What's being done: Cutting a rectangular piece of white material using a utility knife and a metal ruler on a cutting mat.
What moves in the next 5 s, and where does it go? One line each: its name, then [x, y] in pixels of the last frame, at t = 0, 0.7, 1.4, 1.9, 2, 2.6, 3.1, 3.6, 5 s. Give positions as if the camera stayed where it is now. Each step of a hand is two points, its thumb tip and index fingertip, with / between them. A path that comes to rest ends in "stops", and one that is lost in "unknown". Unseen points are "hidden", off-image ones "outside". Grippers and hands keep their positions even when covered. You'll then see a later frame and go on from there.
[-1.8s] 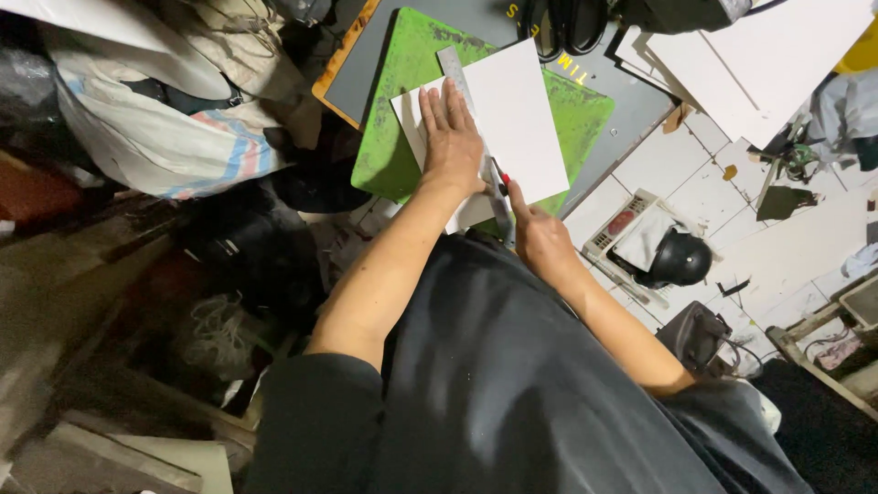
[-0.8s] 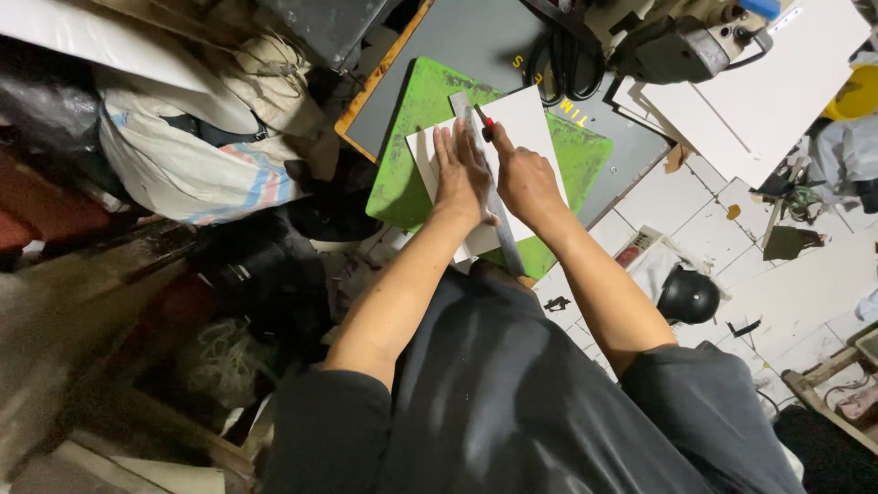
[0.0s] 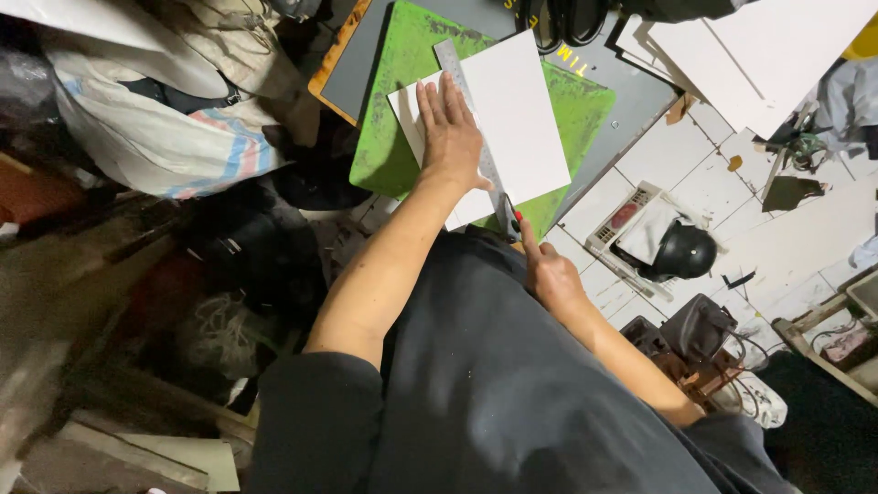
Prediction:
red utility knife: [517, 218] [480, 88] [505, 185] [531, 204] [524, 157] [473, 95] [523, 237] [479, 86] [474, 97]
right hand: [536, 265]/[525, 222] [497, 127]/[488, 88] [497, 244]/[514, 185] [549, 243]/[537, 204] [540, 199]/[532, 157] [491, 135]/[479, 96] [532, 287]/[531, 241] [493, 127]/[485, 86] [490, 139]/[478, 97]

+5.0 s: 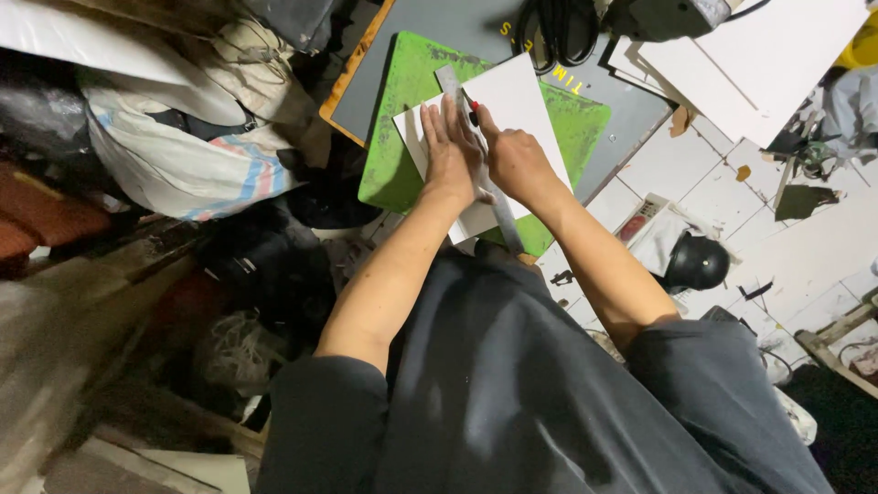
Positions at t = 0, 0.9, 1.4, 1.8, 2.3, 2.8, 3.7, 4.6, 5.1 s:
red utility knife: [475, 110] [581, 142] [763, 301] [716, 308] [557, 250] [561, 192] [601, 333] stops
metal ruler: [480, 162] [514, 180] [605, 210] [617, 220] [567, 200] [534, 164] [640, 487] stops
stack of white cards: [480, 144] [452, 171] [479, 186] [487, 190] [458, 173] [452, 175] [503, 267] [519, 264] [501, 255]
white card offcut: hidden [515, 133] [693, 245] [659, 241] hidden hidden hidden hidden hidden
thin rubber band: hidden hidden hidden hidden hidden [432, 199] hidden [478, 267] [465, 264]
left hand: [487, 195]/[461, 111] [494, 206]/[460, 112] [516, 213]/[482, 121] [521, 216]/[489, 122] [458, 156]/[419, 98] [421, 132]/[414, 124] [459, 276]/[438, 255] [469, 281]/[465, 271] [458, 245]/[425, 212]
right hand: [492, 150]/[479, 110] [548, 159]/[563, 151] [698, 279]/[718, 285] [670, 297]/[680, 301] [501, 246]/[525, 232] [539, 189]/[549, 179] [537, 253]/[529, 253] [566, 230]/[595, 210] [550, 236]/[569, 208]

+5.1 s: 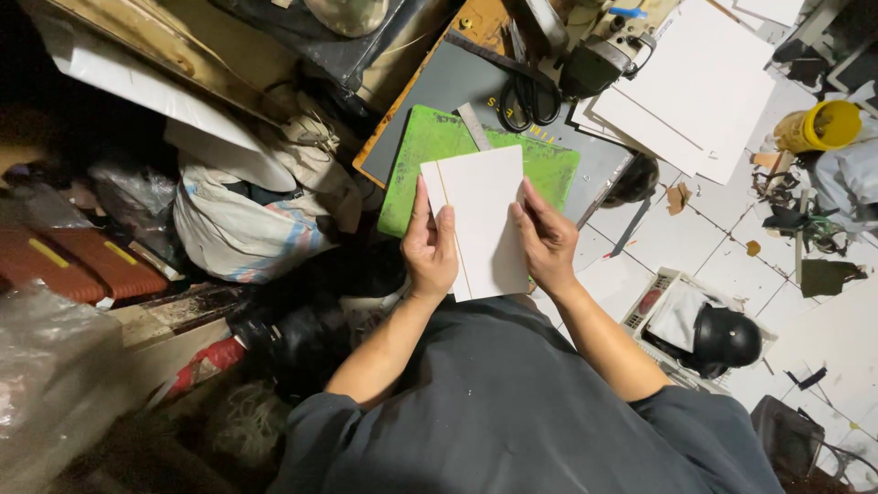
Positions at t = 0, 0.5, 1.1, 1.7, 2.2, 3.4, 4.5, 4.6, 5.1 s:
stack of white cards: [480, 222] [453, 189] [457, 189] [464, 200] [462, 200] [574, 151] [587, 227] [593, 232] [599, 221]
thin rubber band: [453, 231] [429, 209] [433, 205] [448, 201] [451, 197] [551, 145] [507, 214] [508, 221] [499, 221]
left hand: [447, 214]/[421, 185] [412, 174]/[379, 149] [416, 163]/[389, 144] [444, 167]/[416, 150] [448, 166]/[422, 151] [505, 233]/[505, 225] [511, 193]/[516, 180] [512, 196]/[517, 179] [490, 152]/[494, 146]
right hand: [519, 209]/[529, 182] [510, 262]/[517, 236] [518, 272]/[525, 251] [532, 233]/[536, 232] [530, 223]/[535, 223] [596, 150]/[599, 150] [549, 195]/[554, 189] [548, 200]/[554, 194] [550, 213]/[558, 211]

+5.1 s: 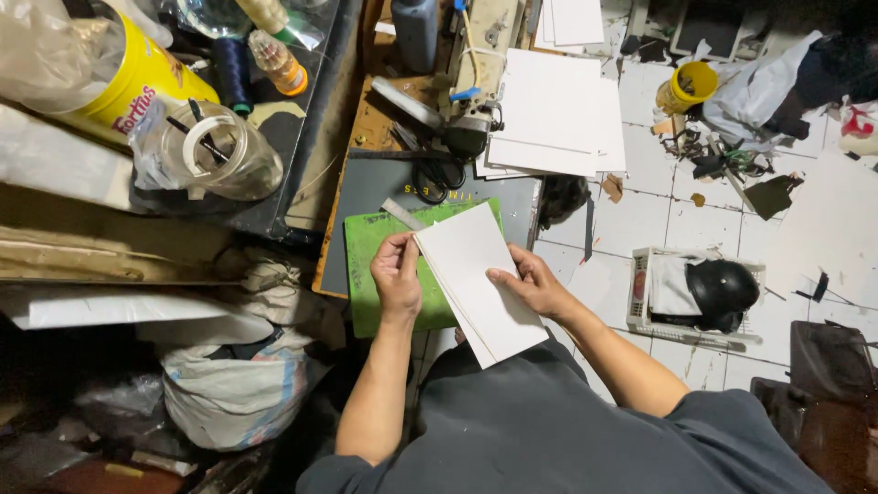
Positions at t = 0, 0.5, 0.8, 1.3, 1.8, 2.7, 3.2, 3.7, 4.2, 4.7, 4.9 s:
stack of white cards: [480, 284] [542, 190] [544, 194] [611, 130] [594, 19] [570, 2] [575, 16] stops
thin rubber band: [447, 292] hidden hidden hidden hidden hidden hidden hidden [529, 111] [535, 114] [540, 128]
narrow white template card: hidden hidden hidden hidden hidden hidden outside outside outside [579, 134] [575, 145]
large white card sheet: [546, 110] [546, 110] [546, 110] [546, 110] [546, 110] [546, 110] [546, 110] [546, 110] [546, 110] [546, 110] [578, 28]
left hand: [414, 241]/[415, 235] [567, 373]/[562, 367] [625, 423]/[627, 404] [484, 262]/[490, 255] [505, 233]/[506, 232] [516, 205]/[518, 208] [520, 179]/[519, 170] [516, 143]/[510, 141] [494, 126]/[500, 135] [502, 125]/[507, 135] [513, 143]/[517, 149]
right hand: [482, 270]/[488, 264] [556, 204]/[559, 181] [560, 207]/[562, 181] [624, 118]/[627, 109] outside outside outside outside outside [595, 145]/[599, 152] [588, 157]/[588, 164]

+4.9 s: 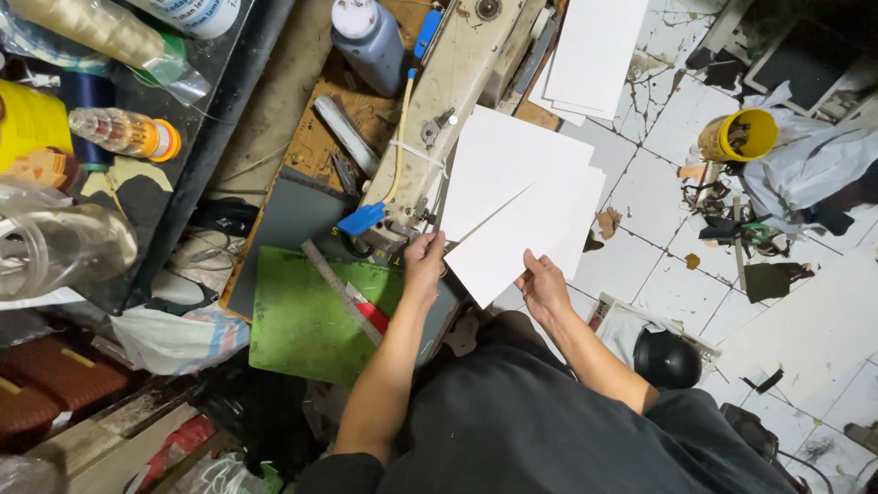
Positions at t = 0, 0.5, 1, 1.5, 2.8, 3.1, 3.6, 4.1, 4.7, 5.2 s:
thin rubber band: [451, 253] [447, 305] [356, 314] [278, 322] [278, 322] [278, 322] [278, 322] [278, 322] [297, 306] [311, 295]
narrow white template card: [524, 235] [524, 257] [545, 382] hidden hidden hidden hidden hidden hidden hidden
large white card sheet: [510, 176] [508, 194] [486, 319] [264, 421] [286, 387] [289, 379] [284, 373] [278, 370] [165, 393] [140, 407]
left hand: [441, 232]/[445, 238] [454, 276]/[459, 280] [308, 334]/[311, 322] [278, 324]/[267, 302] [240, 388]/[225, 372] [237, 381]/[227, 367] [235, 373]/[229, 362] [226, 372]/[226, 367] [165, 441]/[163, 415] [150, 461]/[137, 434]
right hand: [531, 255]/[529, 261] [524, 252]/[535, 251] [534, 397]/[548, 391] [299, 447]/[303, 447] [322, 398]/[326, 375] [326, 387]/[326, 367] [327, 379]/[322, 357] [324, 376]/[313, 358] [226, 401]/[232, 408] [320, 303]/[325, 301]

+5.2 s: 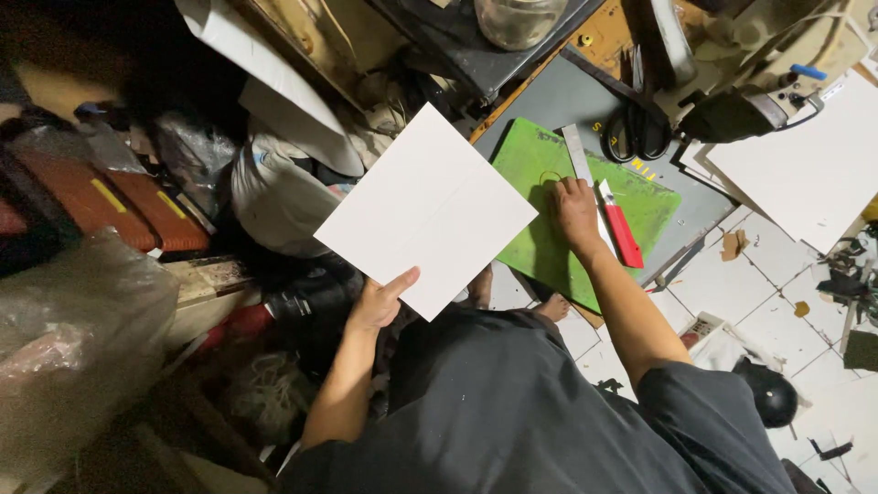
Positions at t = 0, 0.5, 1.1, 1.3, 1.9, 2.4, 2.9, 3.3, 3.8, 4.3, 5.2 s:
red utility knife: [620, 226] [620, 226] [620, 226] [620, 226] [620, 226] [620, 226] [620, 226] [620, 226] [637, 196] [650, 207] [650, 207]
metal ruler: [587, 185] [587, 185] [587, 185] [587, 185] [587, 185] [587, 185] [587, 185] [587, 185] [625, 165] [631, 187] [631, 187]
thin rubber band: [550, 180] [579, 208] [566, 214] [577, 222] [598, 248] hidden hidden hidden hidden hidden hidden
large white card sheet: [425, 211] [444, 205] [487, 179] [511, 178] [557, 185] [566, 255] [543, 260] [540, 255] [539, 252] [544, 250] [560, 250]
left hand: [418, 271]/[409, 240] [439, 269]/[428, 234] [477, 244]/[466, 212] [498, 237]/[484, 207] [525, 245]/[519, 220] [518, 239]/[526, 225] [487, 230]/[493, 207] [485, 225]/[493, 204] [485, 224]/[494, 202] [484, 224]/[492, 201] [491, 227]/[500, 199]
right hand: [551, 192]/[557, 192] [585, 194]/[588, 197] [545, 242]/[547, 235] [530, 262]/[520, 260] [562, 264]/[574, 244] [603, 280]/[600, 269] [591, 292]/[615, 260] [611, 275]/[632, 248] [627, 224]/[644, 201] [594, 284]/[613, 260] [612, 285]/[629, 258]

